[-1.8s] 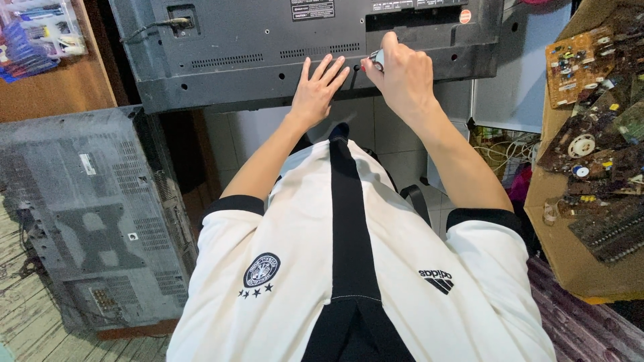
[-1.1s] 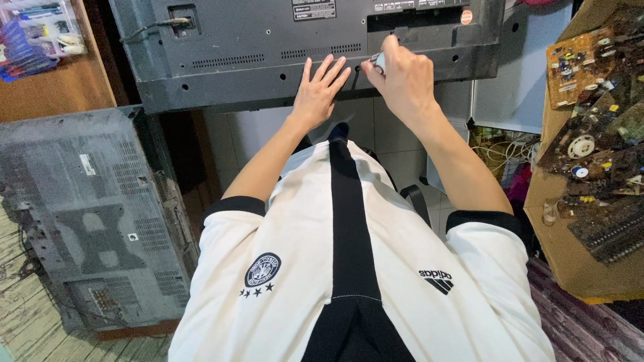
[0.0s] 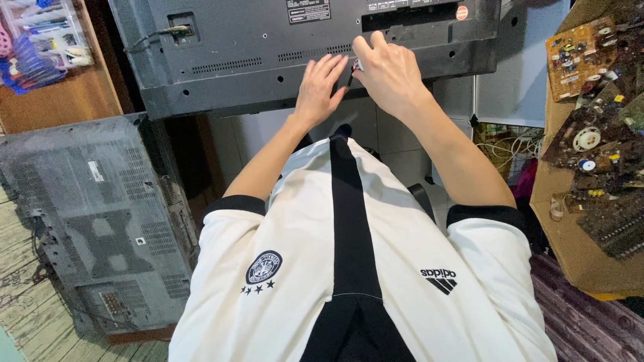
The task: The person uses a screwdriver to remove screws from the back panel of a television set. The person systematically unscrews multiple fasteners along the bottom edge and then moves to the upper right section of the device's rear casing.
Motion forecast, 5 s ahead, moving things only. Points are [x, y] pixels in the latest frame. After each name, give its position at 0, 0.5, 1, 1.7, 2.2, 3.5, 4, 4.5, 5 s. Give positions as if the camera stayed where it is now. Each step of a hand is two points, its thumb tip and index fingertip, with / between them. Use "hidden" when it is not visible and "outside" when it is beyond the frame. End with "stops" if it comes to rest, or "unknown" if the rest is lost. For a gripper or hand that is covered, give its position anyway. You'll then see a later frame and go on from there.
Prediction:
screwdriver with American flag handle: [359, 64] [365, 51] [363, 60] [370, 53] [369, 52] [362, 58] [360, 60] [365, 58] [360, 65]
left hand: [346, 89]/[346, 57] [355, 70]/[364, 43] [356, 72]/[374, 47] [363, 64]/[373, 54] [351, 64]/[372, 50] [356, 68]/[356, 60] [366, 69]/[366, 53] [359, 74]/[368, 51] [358, 74]/[375, 50]
right hand: [356, 73]/[366, 54] [349, 61]/[381, 53] [358, 67]/[375, 54] [361, 57]/[387, 51] [349, 62]/[387, 46] [346, 60]/[378, 56] [345, 74]/[369, 54] [377, 74]/[361, 59] [369, 66]/[363, 59]

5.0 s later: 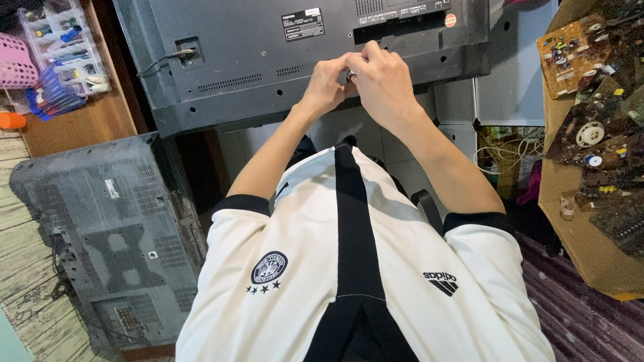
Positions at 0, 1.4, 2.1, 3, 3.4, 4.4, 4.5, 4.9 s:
left hand: [352, 83]/[366, 59] [351, 77]/[352, 61] [348, 80]/[355, 66] [351, 84]/[358, 58] [348, 81]/[355, 66] [349, 81]/[351, 67] [348, 83]/[354, 62] [348, 78]/[353, 61]
right hand: [360, 74]/[354, 67] [340, 69]/[361, 58] [355, 78]/[357, 60] [346, 79]/[357, 58] [340, 74]/[360, 64] [338, 75]/[359, 63] [345, 76]/[357, 62] [344, 68]/[366, 61]

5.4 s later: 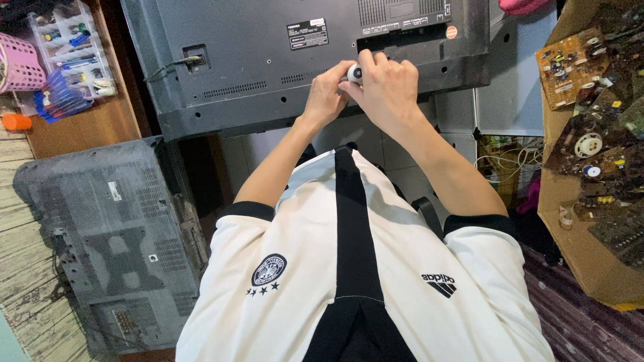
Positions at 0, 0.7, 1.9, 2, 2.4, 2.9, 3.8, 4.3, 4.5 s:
right hand: [341, 84]/[367, 69] [352, 83]/[368, 72] [358, 83]/[360, 75] [355, 91]/[355, 72] [356, 85]/[361, 74] [354, 89]/[360, 77] [353, 88]/[360, 70] stops

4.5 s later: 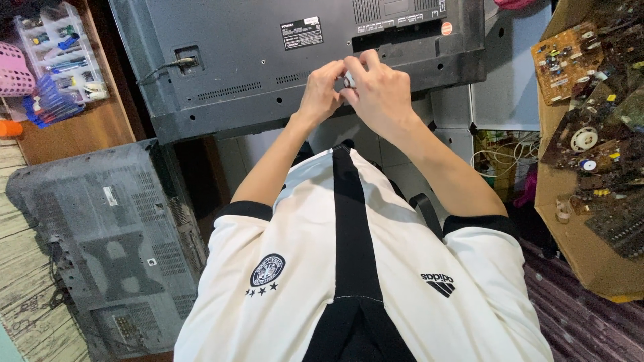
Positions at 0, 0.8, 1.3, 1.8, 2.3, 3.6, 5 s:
left hand: [340, 90]/[346, 79] [352, 88]/[356, 75] [345, 92]/[358, 65] [352, 91]/[356, 69] [348, 89]/[357, 73] [353, 82]/[348, 73] [356, 86]/[352, 78]
right hand: [351, 88]/[352, 69] [351, 94]/[347, 74] [358, 82]/[355, 73] [352, 87]/[357, 74] [348, 84]/[361, 74] [346, 75]/[367, 74] [347, 89]/[358, 73]

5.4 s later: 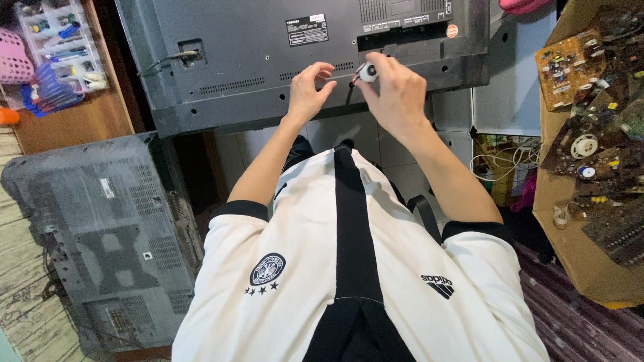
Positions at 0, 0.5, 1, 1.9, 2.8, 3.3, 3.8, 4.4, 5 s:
screwdriver with American flag handle: [364, 73] [372, 74] [385, 66] [415, 56] [501, 107] [485, 105] [477, 90] [445, 65] [402, 70]
small black screw: hidden hidden [349, 80] [347, 71] [387, 61] [375, 55] hidden hidden hidden
left hand: [335, 82]/[334, 71] [329, 84]/[329, 78] [327, 80]/[329, 74] [342, 65]/[346, 60] [386, 62]/[380, 59] [375, 53]/[371, 53] [340, 101]/[342, 81] [305, 109]/[293, 78] [295, 78]/[273, 51]
right hand: [355, 82]/[369, 61] [372, 79]/[381, 59] [389, 66]/[399, 47] [445, 50]/[456, 37] [538, 121]/[545, 116] [520, 119]/[528, 114] [522, 108]/[516, 101] [492, 77]/[479, 79] [444, 79]/[432, 81]

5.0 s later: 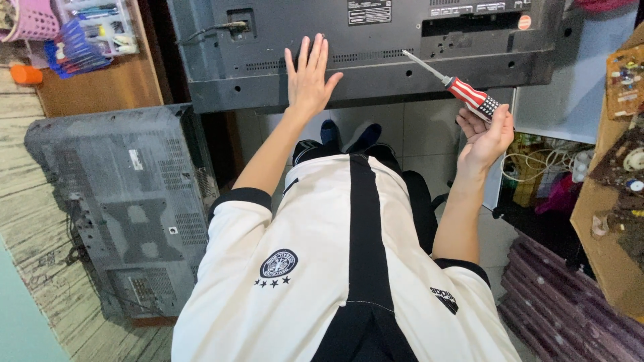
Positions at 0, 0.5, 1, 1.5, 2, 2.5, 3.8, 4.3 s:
screwdriver with American flag handle: [460, 88] [476, 91] [543, 125] [542, 127] [556, 116] [553, 120] [536, 87] [537, 83]
left hand: [342, 73]/[325, 40] [363, 80]/[356, 47] [435, 79]/[429, 46] [446, 76]/[454, 47] [464, 114]/[479, 87] [469, 109]/[489, 84] [464, 107]/[483, 80] [465, 106]/[483, 80]
right hand: [505, 108]/[488, 106] [518, 115]/[500, 111] [582, 153]/[562, 152] [582, 152]/[567, 150] [573, 146]/[574, 138] [576, 147]/[574, 141] [524, 86]/[548, 92] [521, 83]/[553, 87]

